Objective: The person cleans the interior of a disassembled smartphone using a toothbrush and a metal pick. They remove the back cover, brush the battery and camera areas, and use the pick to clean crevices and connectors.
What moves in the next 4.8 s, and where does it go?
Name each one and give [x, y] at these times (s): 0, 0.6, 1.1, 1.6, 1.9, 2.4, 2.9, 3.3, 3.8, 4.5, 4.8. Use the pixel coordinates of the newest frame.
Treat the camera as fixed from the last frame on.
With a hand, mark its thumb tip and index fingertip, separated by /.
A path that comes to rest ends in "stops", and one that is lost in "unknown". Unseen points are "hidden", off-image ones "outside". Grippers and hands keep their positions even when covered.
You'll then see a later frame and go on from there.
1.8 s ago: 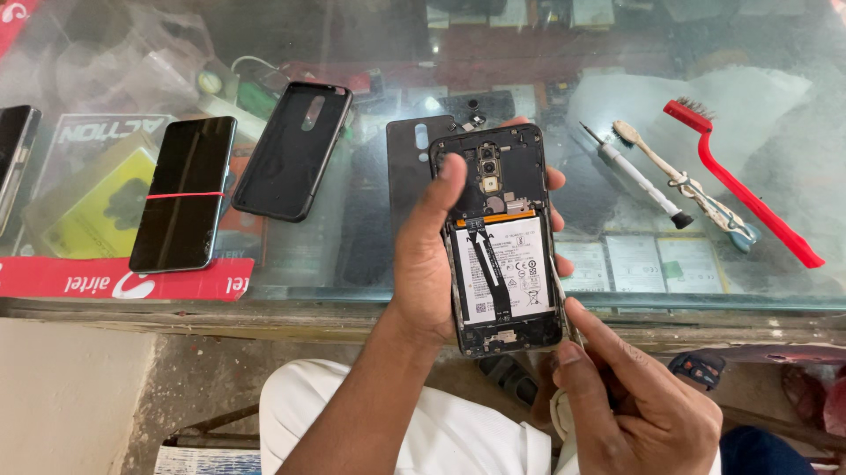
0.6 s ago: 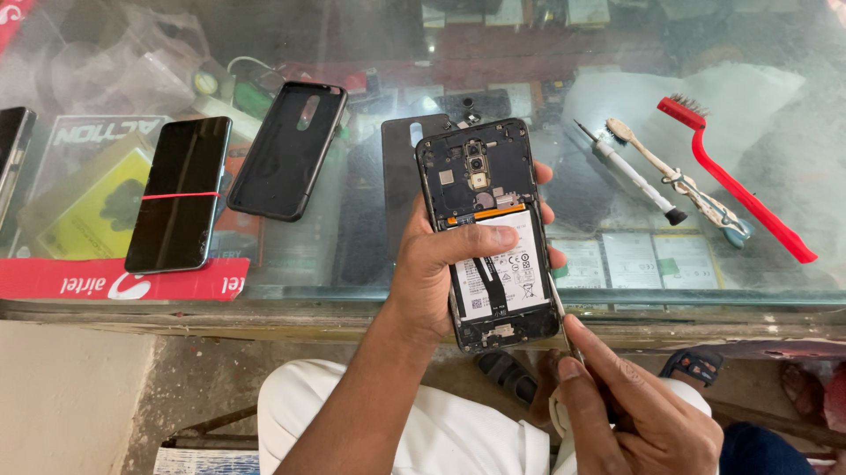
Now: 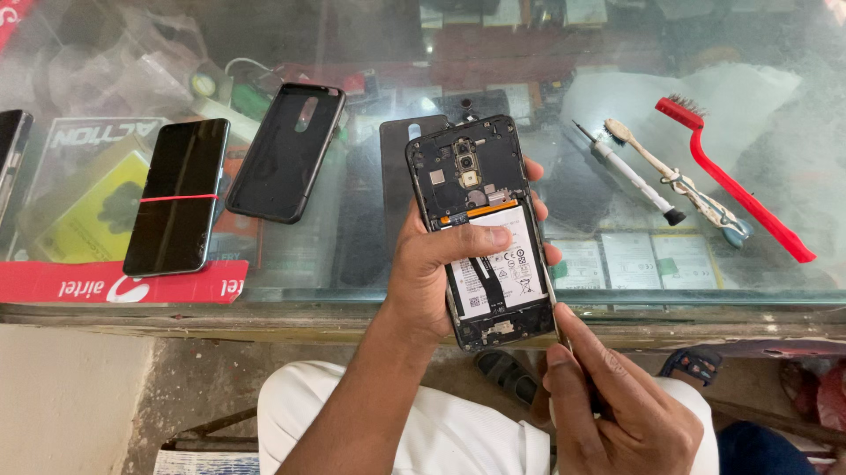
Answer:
thin metal pick: [566, 340] [556, 335] [547, 330] [551, 311] [551, 317] [549, 319] [545, 325] [552, 329] [544, 319] [545, 308] [555, 325]
left hand: [502, 238]/[523, 173] [393, 159]/[489, 119] [385, 150]/[484, 125] [381, 146]/[480, 120] [384, 150]/[482, 129] [383, 150]/[482, 129] [377, 144]/[476, 119] [385, 151]/[482, 129] [383, 149]/[482, 125] [385, 146]/[481, 115] [389, 152]/[485, 123]
right hand: [559, 355]/[569, 306] [555, 344]/[559, 293] [551, 333]/[552, 284] [545, 316]/[551, 275] [548, 326]/[558, 282] [545, 326]/[557, 281] [542, 329]/[550, 281] [548, 329]/[554, 282] [543, 319]/[546, 275] [542, 309]/[548, 265] [551, 329]/[555, 281]

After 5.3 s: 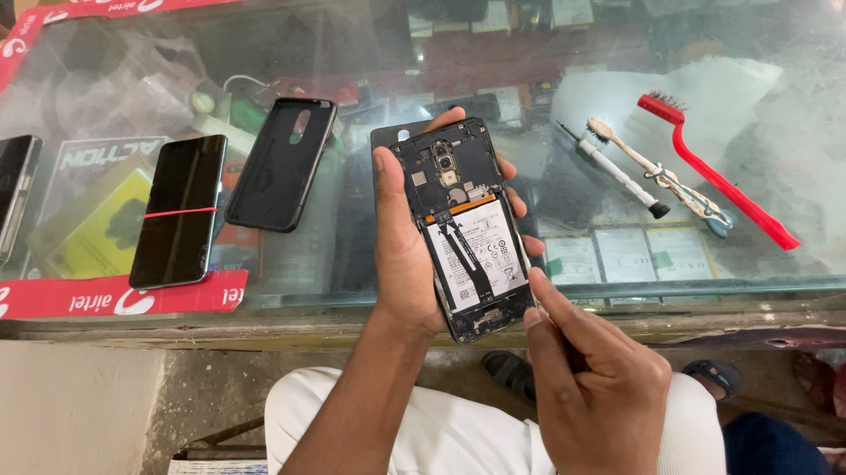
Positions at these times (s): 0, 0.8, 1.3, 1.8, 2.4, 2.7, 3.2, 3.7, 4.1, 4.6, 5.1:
opened smartphone with exposed battery: [463, 230] [471, 240] [467, 235] [468, 236] [465, 233] [460, 229] [466, 232] [467, 233] [477, 239] stops
thin metal pick: [541, 311] [542, 308] [546, 321] [547, 320] [548, 329] [547, 332] [547, 326] [544, 318] [551, 321] [555, 337] [586, 345]
left hand: [369, 156]/[462, 118] [380, 163]/[474, 133] [372, 159]/[464, 125] [372, 158]/[467, 126] [366, 156]/[457, 121] [367, 151]/[453, 119] [368, 155]/[460, 129] [375, 155]/[468, 135] [382, 158]/[477, 138] [390, 163]/[482, 142] [378, 157]/[473, 136]
right hand: [536, 317]/[545, 269] [542, 311]/[542, 265] [544, 325]/[547, 277] [544, 323]/[547, 276] [544, 336]/[547, 285] [544, 336]/[547, 286] [545, 326]/[550, 279] [540, 318]/[544, 271] [551, 326]/[552, 278] [564, 353]/[556, 304] [592, 361]/[600, 306]

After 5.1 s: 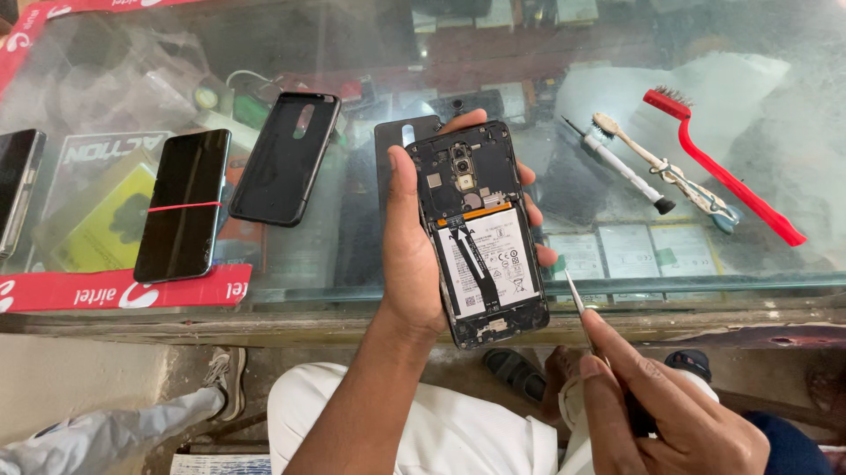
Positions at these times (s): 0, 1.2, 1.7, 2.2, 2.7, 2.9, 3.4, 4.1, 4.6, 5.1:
thin metal pick: [590, 340] [564, 339] [561, 336] [561, 334] [554, 334] [553, 329] [551, 309] [553, 316] [572, 295] [608, 293]
right hand: [596, 357]/[604, 302] [561, 353]/[565, 300] [561, 352]/[565, 300] [559, 343]/[566, 298] [552, 342]/[556, 297] [547, 331]/[557, 292] [548, 310]/[557, 273] [550, 315]/[562, 283] [567, 312]/[583, 270] [603, 311]/[621, 275]

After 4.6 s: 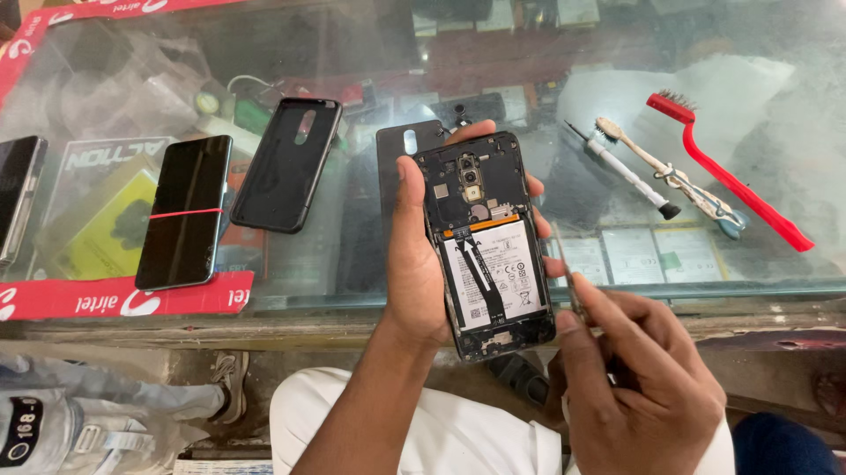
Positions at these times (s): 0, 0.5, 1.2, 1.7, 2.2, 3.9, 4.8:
opened smartphone with exposed battery: [484, 247] [486, 246] [479, 240] [481, 239] [487, 241] [485, 226] [494, 195]
thin metal pick: [576, 301] [613, 298] [627, 358] [613, 355] [620, 336] [722, 429] [691, 296]
left hand: [393, 162]/[486, 143] [393, 162]/[487, 141] [382, 160]/[474, 131] [384, 159]/[476, 136] [391, 155]/[487, 136] [385, 153]/[468, 127] [418, 120]/[534, 133]
right hand: [571, 318]/[587, 276] [608, 317]/[626, 281] [641, 382]/[647, 344] [618, 382]/[627, 342] [636, 372]/[615, 309] [621, 423]/[586, 400] [615, 227]/[621, 225]

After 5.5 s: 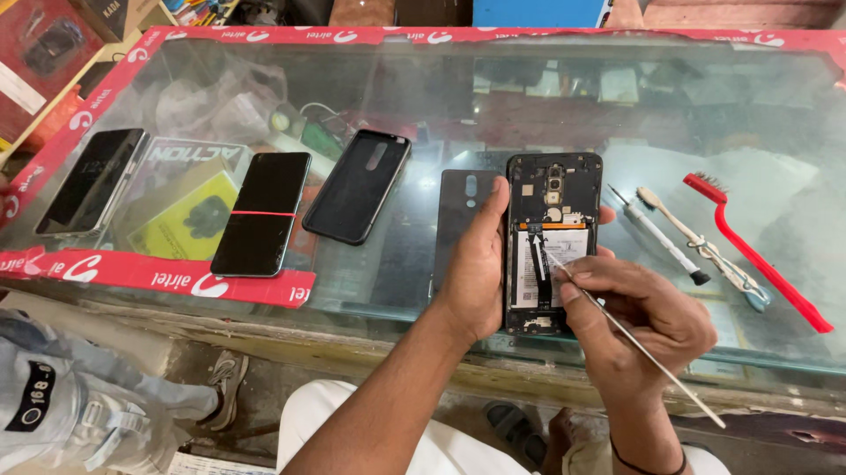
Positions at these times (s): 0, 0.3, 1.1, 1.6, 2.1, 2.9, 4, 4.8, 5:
thin metal pick: [629, 338] [617, 320] [615, 328] [621, 336] [622, 339] [630, 345] [624, 348] [596, 324] [599, 321]
right hand: [575, 281]/[586, 273] [556, 274]/[563, 269] [551, 275]/[556, 269] [553, 280]/[557, 278] [551, 291]/[556, 290] [556, 309]/[559, 306] [553, 314]/[555, 310] [545, 280]/[550, 273] [546, 276]/[552, 271]

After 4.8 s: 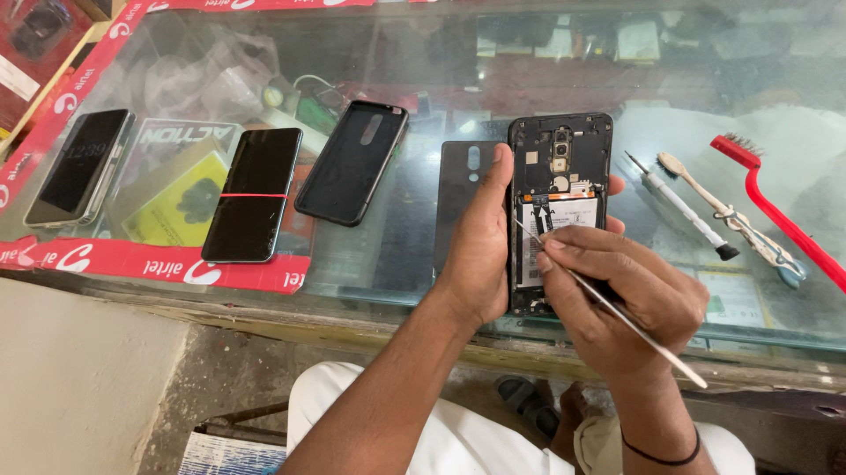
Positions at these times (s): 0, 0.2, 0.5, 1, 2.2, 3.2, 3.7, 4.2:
thin metal pick: [609, 305] [613, 302] [622, 317] [651, 316] [615, 308] [629, 406] [619, 403] [622, 401]
right hand: [554, 258]/[560, 251] [555, 254]/[562, 249] [554, 261]/[563, 256] [581, 259]/[590, 251] [561, 273]/[566, 272] [559, 338]/[576, 349] [554, 338]/[570, 351] [552, 336]/[567, 345]

